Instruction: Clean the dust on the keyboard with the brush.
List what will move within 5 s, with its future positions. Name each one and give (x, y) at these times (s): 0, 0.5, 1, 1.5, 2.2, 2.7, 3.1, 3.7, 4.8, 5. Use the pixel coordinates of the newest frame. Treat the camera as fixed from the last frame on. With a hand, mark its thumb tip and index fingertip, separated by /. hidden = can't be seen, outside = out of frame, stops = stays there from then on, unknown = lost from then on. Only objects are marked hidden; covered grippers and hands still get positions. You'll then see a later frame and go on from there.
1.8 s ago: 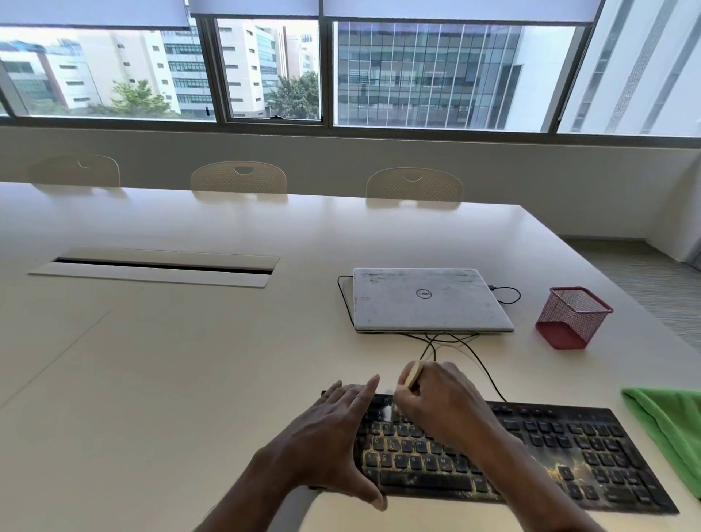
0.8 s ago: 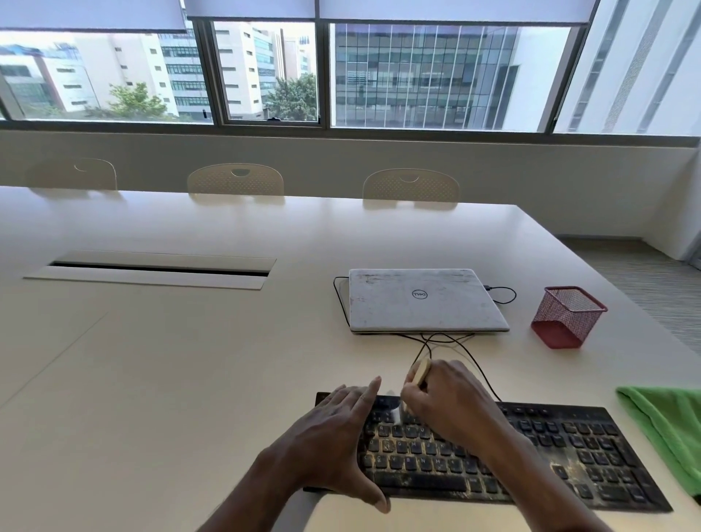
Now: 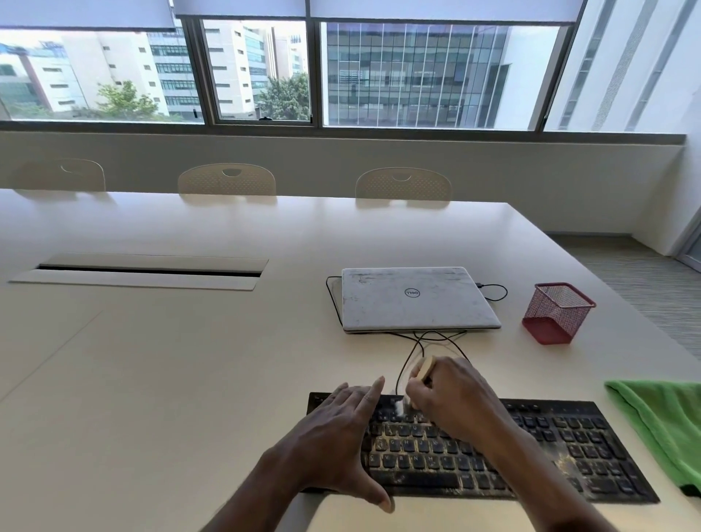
small wooden-handled brush: (417, 383) (420, 380) (425, 390) (436, 380) (449, 389) (454, 380) (463, 379) (476, 380) (476, 390) (481, 380)
left hand: (400, 499)/(384, 369) (406, 500)/(389, 368) (410, 502)/(394, 370) (421, 504)/(401, 370) (432, 504)/(414, 371) (440, 503)/(414, 371) (448, 506)/(424, 372) (454, 506)/(428, 371) (460, 505)/(438, 372) (457, 500)/(435, 369)
right hand: (408, 377)/(413, 396) (414, 373)/(416, 393) (417, 381)/(419, 401) (430, 374)/(428, 391) (439, 384)/(442, 403) (448, 372)/(447, 390) (457, 370)/(453, 388) (468, 373)/(464, 388) (465, 384)/(465, 397) (473, 373)/(471, 387)

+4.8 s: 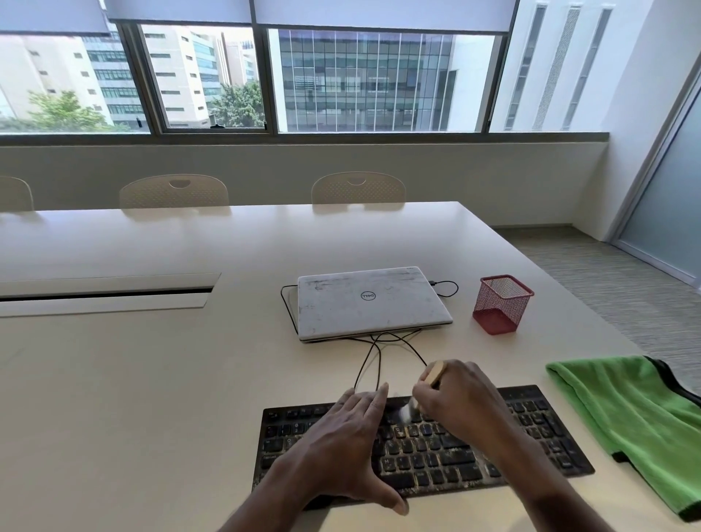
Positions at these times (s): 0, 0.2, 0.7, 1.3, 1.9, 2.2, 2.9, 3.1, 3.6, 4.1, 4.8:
small wooden-handled brush: (425, 387) (428, 377) (440, 379) (446, 382) (455, 380) (456, 381) (458, 378) (465, 382) (463, 379) (481, 377) (429, 353)
left hand: (414, 505)/(389, 374) (411, 500)/(387, 371) (426, 500)/(401, 371) (437, 497)/(413, 370) (443, 496)/(419, 369) (447, 495)/(423, 370) (450, 495)/(429, 371) (449, 494)/(429, 372) (451, 492)/(434, 370) (453, 494)/(433, 371) (324, 477)/(303, 363)
right hand: (414, 383)/(415, 396) (421, 371)/(419, 386) (427, 375)/(430, 387) (431, 379)/(435, 393) (442, 377)/(447, 395) (444, 376)/(451, 397) (448, 372)/(448, 389) (454, 375)/(457, 390) (455, 374)/(455, 389) (469, 374)/(470, 387) (428, 352)/(417, 352)

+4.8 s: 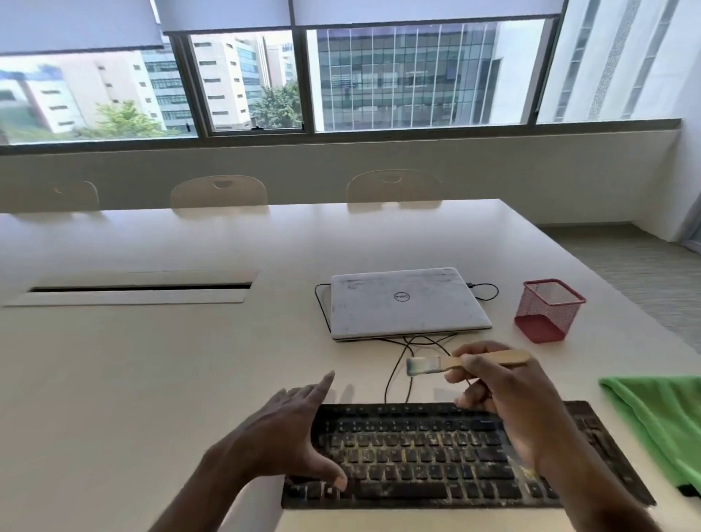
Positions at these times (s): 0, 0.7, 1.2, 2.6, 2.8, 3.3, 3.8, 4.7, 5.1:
small wooden-handled brush: (466, 361) (325, 405) (316, 395) (335, 404) (330, 402) (364, 406) (375, 401) (398, 413) (419, 404)
left hand: (353, 478)/(335, 362) (313, 526)/(295, 387) (313, 520)/(291, 387) (323, 511)/(295, 386) (328, 520)/(299, 386) (342, 515)/(322, 384) (359, 508)/(338, 382) (374, 504)/(352, 384) (384, 500)/(365, 383)
right hand: (464, 360)/(452, 359) (319, 410)/(313, 415) (310, 396)/(307, 403) (329, 412)/(328, 421) (326, 409)/(322, 412) (361, 410)/(355, 422) (371, 408)/(366, 413) (392, 420)/(390, 427) (412, 412)/(406, 416)

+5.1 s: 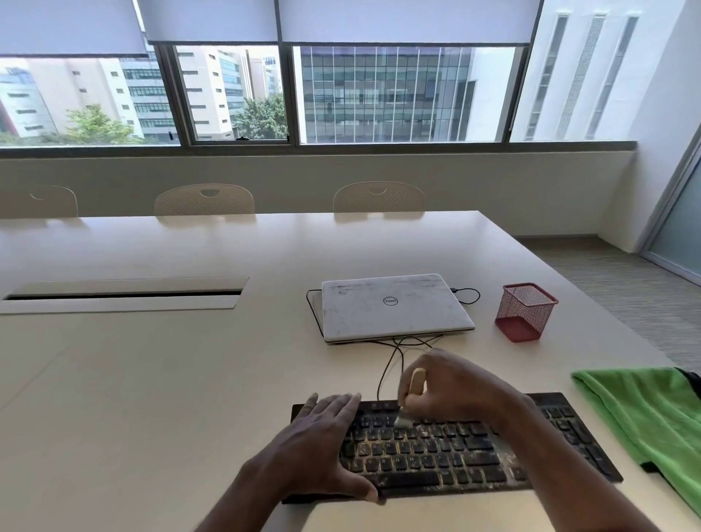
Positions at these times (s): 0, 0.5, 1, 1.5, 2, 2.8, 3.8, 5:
small wooden-handled brush: (413, 396) (410, 402) (445, 394) (451, 395) (492, 391) (383, 389) (323, 401) (461, 388)
left hand: (382, 489)/(360, 380) (394, 491)/(371, 380) (413, 491)/(393, 380) (425, 491)/(405, 379) (438, 497)/(419, 381) (371, 476)/(348, 376) (343, 478)/(306, 367) (414, 484)/(389, 371)
right hand: (406, 403)/(401, 408) (404, 410)/(397, 411) (440, 402)/(438, 410) (447, 401)/(439, 406) (482, 398)/(481, 403) (368, 390)/(372, 394) (314, 401)/(317, 408) (451, 378)/(459, 376)

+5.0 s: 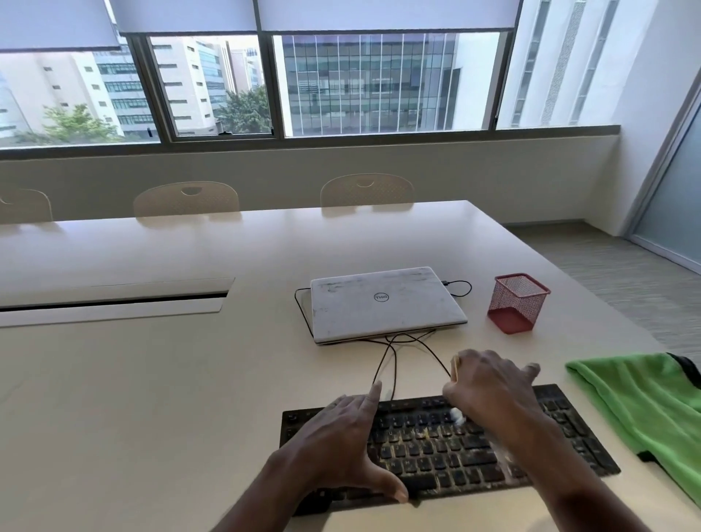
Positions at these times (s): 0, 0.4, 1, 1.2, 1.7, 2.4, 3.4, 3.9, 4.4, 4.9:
small wooden-handled brush: (456, 387) (483, 383) (517, 360) (521, 362) (425, 387) (315, 414) (289, 400) (296, 424) (296, 428) (321, 418)
left hand: (411, 491)/(381, 373) (436, 496)/(411, 377) (454, 506)/(432, 379) (452, 506)/(430, 380) (341, 513)/(324, 385) (311, 525)/(286, 393) (305, 526)/(279, 389) (303, 515)/(276, 388) (303, 516)/(276, 389) (304, 525)/(283, 391)
right hand: (446, 377)/(453, 375) (472, 375)/(478, 373) (512, 358)/(509, 364) (524, 364)/(512, 365) (422, 391)/(413, 391) (303, 413)/(304, 424) (279, 399)/(279, 414) (290, 423)/(297, 435) (291, 431)/(287, 439) (316, 419)/(320, 433)

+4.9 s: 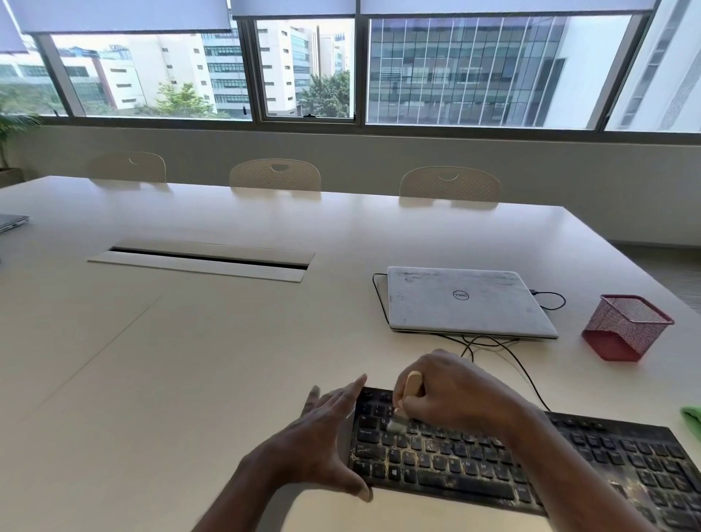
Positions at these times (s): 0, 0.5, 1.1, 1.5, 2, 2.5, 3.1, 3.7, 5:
small wooden-handled brush: (406, 400) (402, 408) (405, 391) (409, 401) (411, 397) (414, 408) (422, 391) stops
right hand: (402, 400)/(404, 415) (396, 411)/(394, 419) (398, 393)/(398, 402) (400, 401)/(399, 408) (397, 394)/(412, 406) (407, 411)/(408, 420) (411, 392)/(417, 403) (407, 388)/(413, 401) (410, 384)/(431, 405)

